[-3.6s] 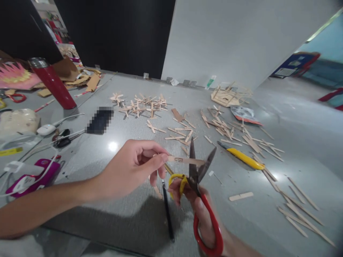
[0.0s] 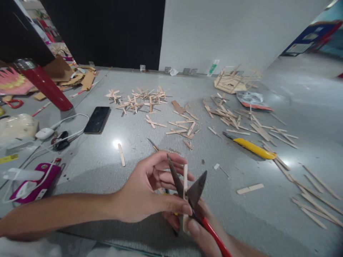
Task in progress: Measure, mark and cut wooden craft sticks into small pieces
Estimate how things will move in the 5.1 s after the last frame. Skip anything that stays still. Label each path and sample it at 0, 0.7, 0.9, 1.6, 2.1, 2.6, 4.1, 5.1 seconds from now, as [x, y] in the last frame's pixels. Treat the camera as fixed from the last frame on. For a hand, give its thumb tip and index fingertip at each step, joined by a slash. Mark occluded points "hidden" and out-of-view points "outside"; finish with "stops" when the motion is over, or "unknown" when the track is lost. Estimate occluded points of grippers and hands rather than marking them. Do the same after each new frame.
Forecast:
scissors with red and yellow handles: [192, 209] [189, 203] [189, 203] [189, 206] [189, 207] [191, 202] [195, 196] [195, 196]
marked wooden craft stick: [185, 196] [184, 194] [184, 193] [185, 197] [185, 196] [188, 187] [190, 179] [190, 181]
left hand: [195, 221]/[181, 168] [188, 188]/[185, 165] [187, 188]/[185, 166] [187, 191]/[184, 168] [187, 190]/[181, 168] [188, 183]/[175, 165] [197, 190]/[185, 202] [194, 194]/[186, 202]
right hand: [185, 220]/[172, 234] [205, 235]/[159, 223] [203, 229]/[160, 218] [192, 216]/[172, 239] [188, 210]/[167, 232] [193, 210]/[166, 220] [197, 204]/[180, 215] [195, 200]/[179, 222]

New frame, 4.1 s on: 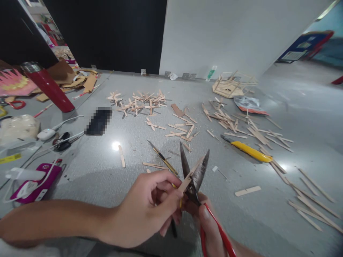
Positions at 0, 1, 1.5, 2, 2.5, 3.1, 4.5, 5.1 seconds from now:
scissors with red and yellow handles: [193, 196] [193, 196] [191, 199] [191, 198] [192, 200] [192, 200] [200, 169] [207, 172]
marked wooden craft stick: [189, 179] [188, 181] [188, 177] [190, 181] [191, 184] [190, 180] [180, 178] [180, 178]
left hand: [195, 189]/[183, 201] [192, 193]/[185, 201] [188, 188]/[178, 202] [193, 197]/[183, 207] [195, 199]/[182, 211] [194, 198]/[181, 210] [184, 197]/[170, 201] [179, 197]/[170, 198]
right hand: [195, 204]/[179, 215] [193, 199]/[178, 221] [200, 210]/[177, 219] [200, 215]/[178, 219] [192, 208]/[179, 235] [190, 207]/[181, 230] [178, 173]/[179, 182] [182, 170]/[185, 187]

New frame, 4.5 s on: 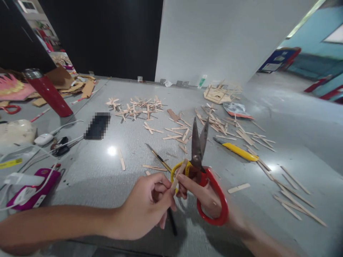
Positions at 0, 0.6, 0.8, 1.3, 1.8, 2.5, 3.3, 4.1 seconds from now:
scissors with red and yellow handles: [197, 168] [203, 170] [200, 171] [198, 173] [186, 196] [181, 201] [182, 202] [182, 198]
marked wooden craft stick: [178, 177] [179, 177] [178, 176] [171, 178] [166, 167] [172, 183] [172, 183] [167, 173]
left hand: [183, 194]/[170, 198] [179, 194]/[170, 196] [178, 186]/[177, 185] [174, 173]/[171, 182] [170, 162]/[160, 150] [179, 182]/[178, 162] [181, 185]/[176, 159] [178, 179]/[171, 150]
right hand: [177, 172]/[178, 181] [180, 168]/[184, 185] [176, 170]/[182, 188] [182, 176]/[181, 195] [187, 207]/[177, 214] [182, 216]/[165, 223] [184, 219]/[170, 214] [181, 213]/[184, 233]

